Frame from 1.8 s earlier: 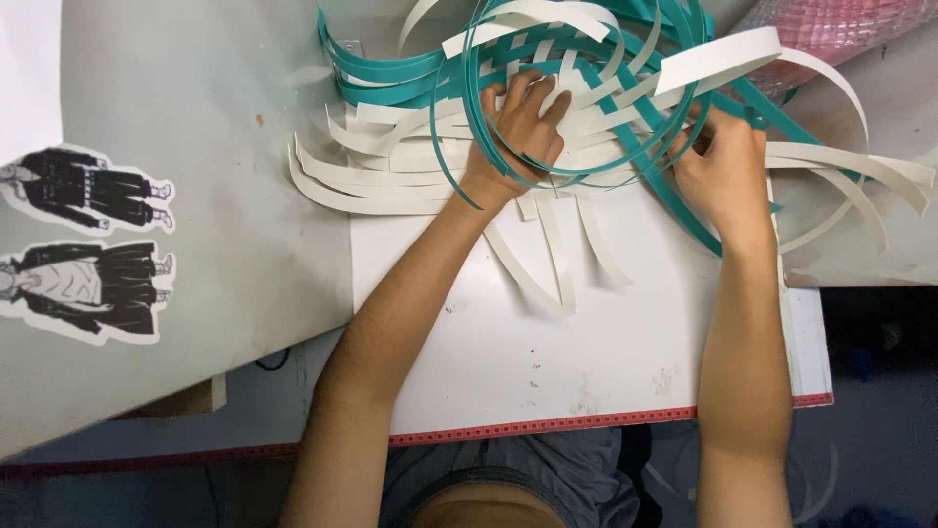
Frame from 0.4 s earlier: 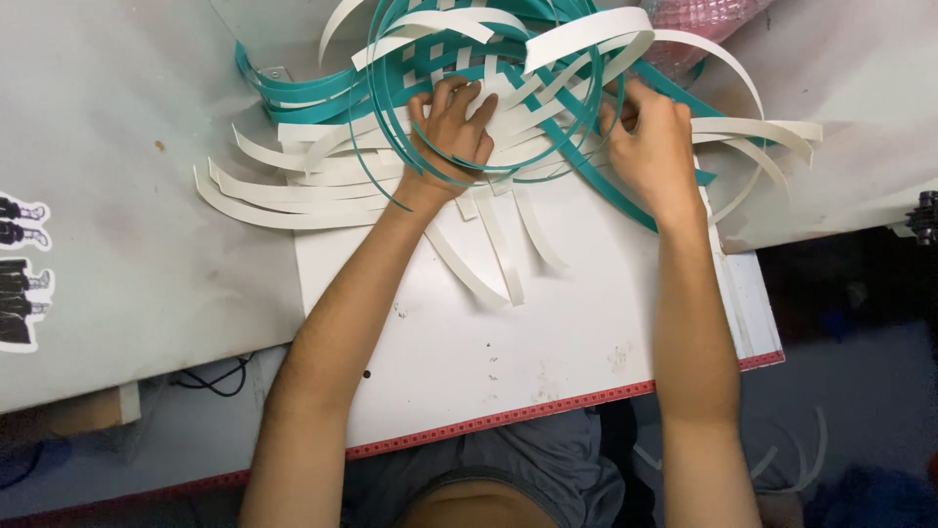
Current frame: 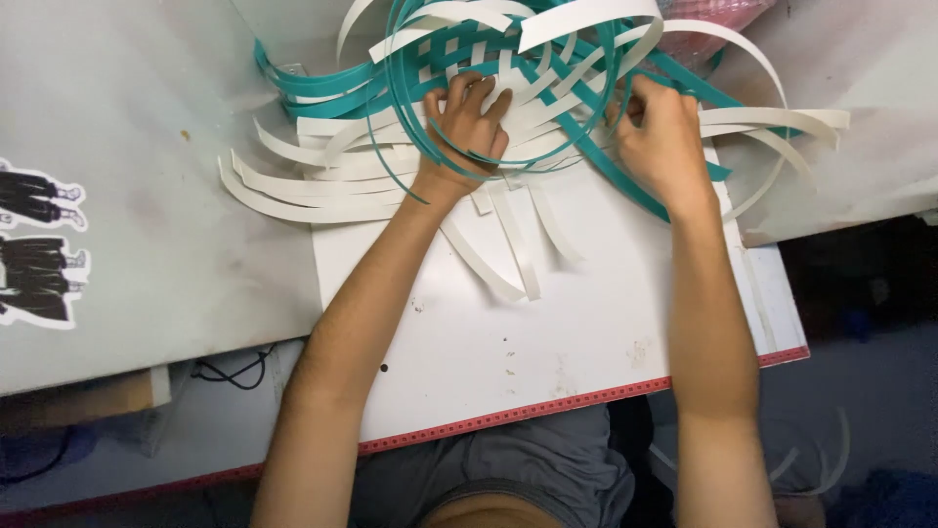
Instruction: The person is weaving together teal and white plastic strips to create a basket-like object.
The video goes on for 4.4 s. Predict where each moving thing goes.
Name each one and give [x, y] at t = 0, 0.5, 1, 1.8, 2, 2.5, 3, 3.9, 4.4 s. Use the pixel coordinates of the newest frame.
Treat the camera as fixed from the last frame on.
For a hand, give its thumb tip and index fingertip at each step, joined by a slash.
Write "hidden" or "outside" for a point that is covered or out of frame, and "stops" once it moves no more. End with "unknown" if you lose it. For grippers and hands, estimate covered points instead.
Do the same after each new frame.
right hand: [625, 111]/[633, 126] [633, 107]/[637, 124] [751, 16]/outside outside [818, 28]/outside [646, 152]/[632, 134] [616, 157]/[601, 159] [634, 130]/[628, 119] [579, 102]/[581, 94]

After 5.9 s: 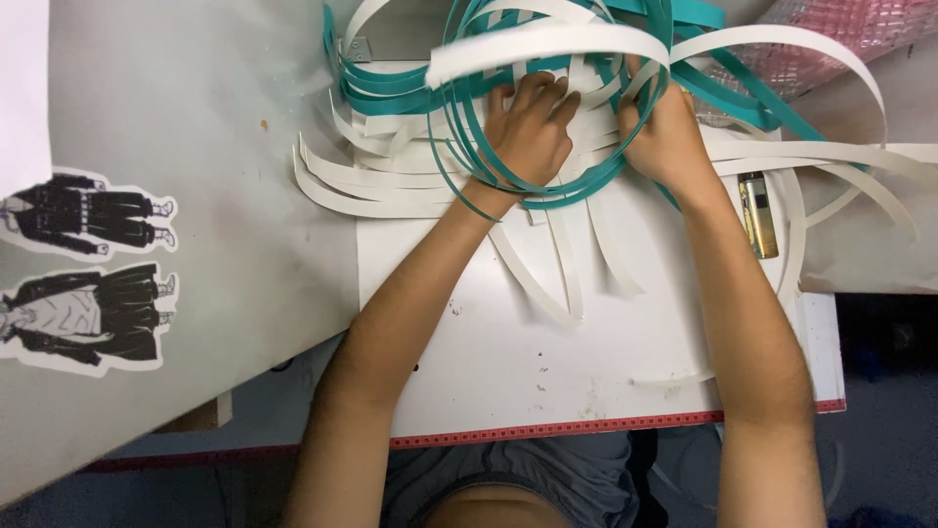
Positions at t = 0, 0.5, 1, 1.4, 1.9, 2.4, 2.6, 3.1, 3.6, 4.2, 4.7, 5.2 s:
teal and white woven strip basket: [564, 100] [564, 99] [560, 99] [565, 167] [559, 189] [553, 191] [549, 192] [553, 198] [558, 190] [550, 181] [556, 194] [545, 186]
left hand: [558, 133]/[575, 95] [558, 130]/[575, 94] [557, 131]/[572, 98] [585, 208]/[593, 166] [545, 409]/[554, 382] [405, 368]/[407, 361] [320, 418]/[349, 387] [389, 367]/[386, 368] [516, 356]/[524, 343] [554, 316]/[559, 266] [482, 427]/[492, 381] [240, 471]/[264, 418]
right hand: [636, 106]/[618, 55] [631, 96]/[610, 77] [623, 76]/[618, 62] [654, 152]/[664, 168] [646, 175]/[663, 194] [643, 174]/[656, 179] [627, 175]/[661, 186] [631, 158]/[630, 160] [626, 139]/[647, 179] [640, 146]/[650, 181] [641, 188]/[657, 164] [724, 194]/[721, 169]

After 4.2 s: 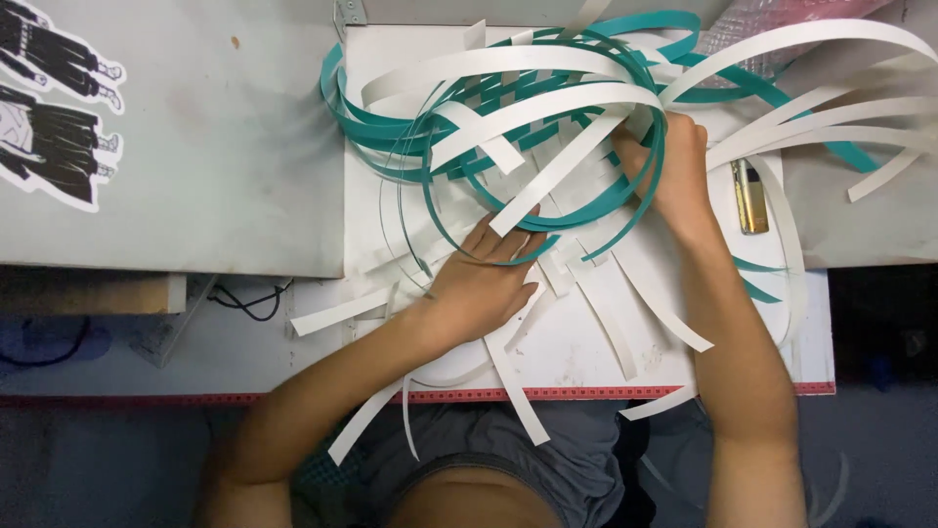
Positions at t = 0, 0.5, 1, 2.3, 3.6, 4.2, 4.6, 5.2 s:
left hand: [532, 284]/[541, 236] [445, 378]/[458, 334] [198, 394]/[229, 351] [446, 210]/[475, 220] [526, 115]/[546, 102] [619, 141]/[604, 128] [628, 133]/[616, 132] [632, 117]/[627, 122]
right hand: [627, 117]/[636, 153] [622, 154]/[640, 132] [701, 157]/[700, 133] [691, 150]/[692, 161] [667, 140]/[655, 153] [628, 145]/[640, 115] [652, 146]/[665, 156] [659, 152]/[678, 160]

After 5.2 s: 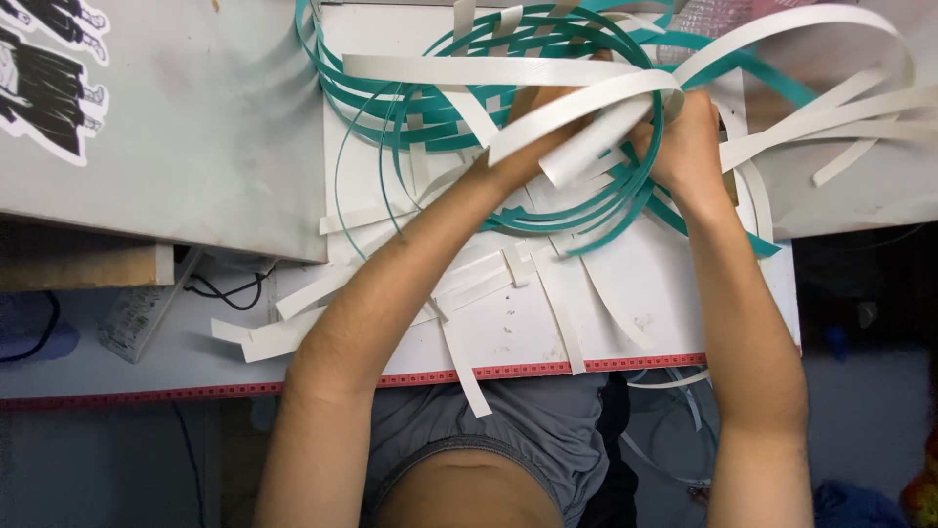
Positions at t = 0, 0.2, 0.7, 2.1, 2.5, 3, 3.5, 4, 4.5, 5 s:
left hand: [610, 87]/[605, 94] [600, 89]/[594, 92] [587, 133]/[568, 141] [593, 83]/[587, 89] [594, 71]/[589, 85] [604, 103]/[595, 101] [614, 127]/[621, 97] [606, 127]/[590, 122] [581, 108]/[593, 120] [528, 65]/[594, 102]
right hand: [635, 125]/[654, 131] [619, 117]/[649, 132] [622, 116]/[645, 125] [648, 114]/[668, 111] [641, 103]/[658, 97] [639, 95]/[653, 85] [638, 91]/[647, 77] [639, 72]/[634, 70] [687, 49]/[670, 26] [712, 47]/[641, 59]

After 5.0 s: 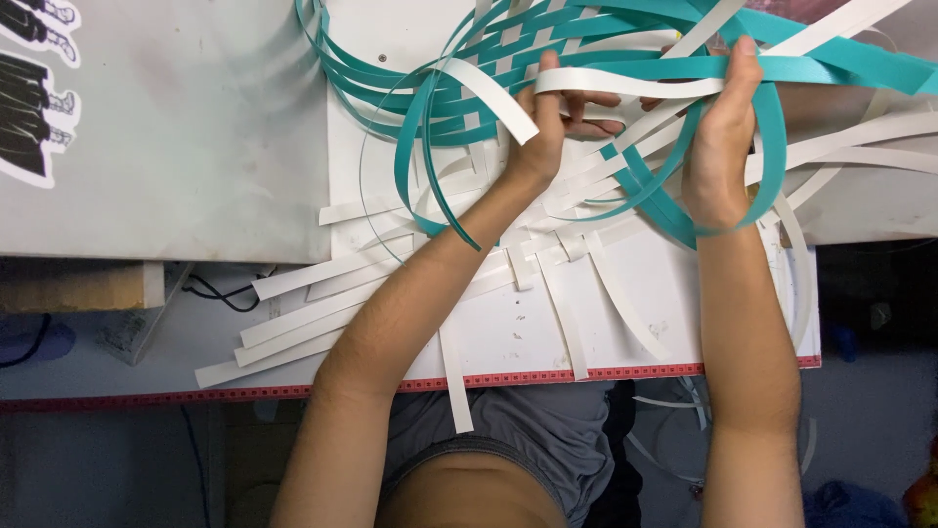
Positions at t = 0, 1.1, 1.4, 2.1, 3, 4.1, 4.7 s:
left hand: [547, 58]/[616, 99] [482, 95]/[552, 93] [576, 131]/[568, 113] [660, 125]/[651, 87] [636, 120]/[665, 99] [661, 126]/[685, 101] [671, 155]/[672, 141]
right hand: [752, 44]/[671, 54] [779, 39]/[668, 59] [744, 39]/[674, 42] [669, 122]/[663, 100] [688, 121]/[712, 138] [698, 91]/[699, 104] [690, 100]/[699, 138]

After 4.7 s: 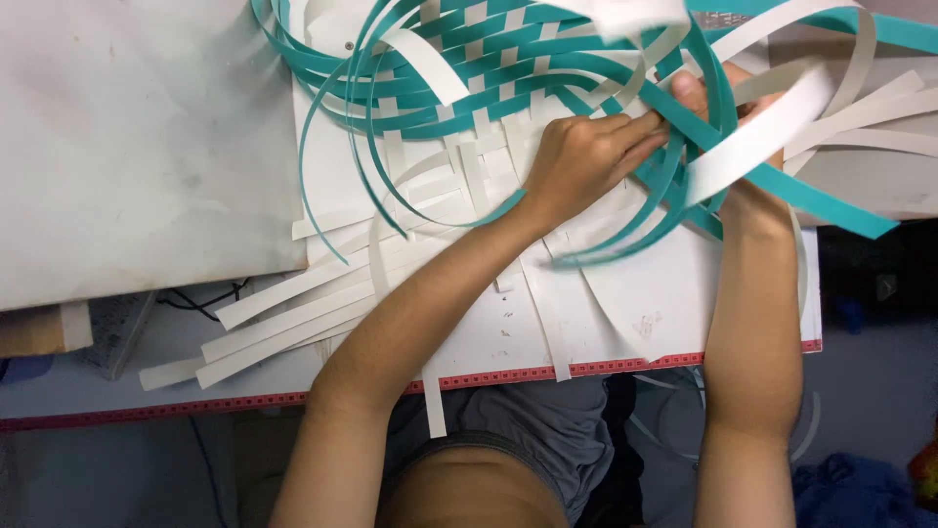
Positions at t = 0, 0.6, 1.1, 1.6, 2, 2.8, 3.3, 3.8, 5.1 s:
left hand: [660, 137]/[660, 121] [636, 149]/[638, 135] [614, 119]/[617, 139] [587, 85]/[623, 92] [633, 101]/[637, 92] [669, 149]/[654, 124] [655, 115]/[634, 88] [627, 97]/[641, 90] [629, 81]/[631, 63]
right hand: [675, 76]/[687, 118] [672, 95]/[679, 101] [722, 70]/[725, 65] [725, 64]/[732, 40] [749, 150]/[776, 45] [687, 197]/[685, 200] [682, 211]/[662, 188] [670, 189]/[673, 169] [661, 88]/[681, 95]

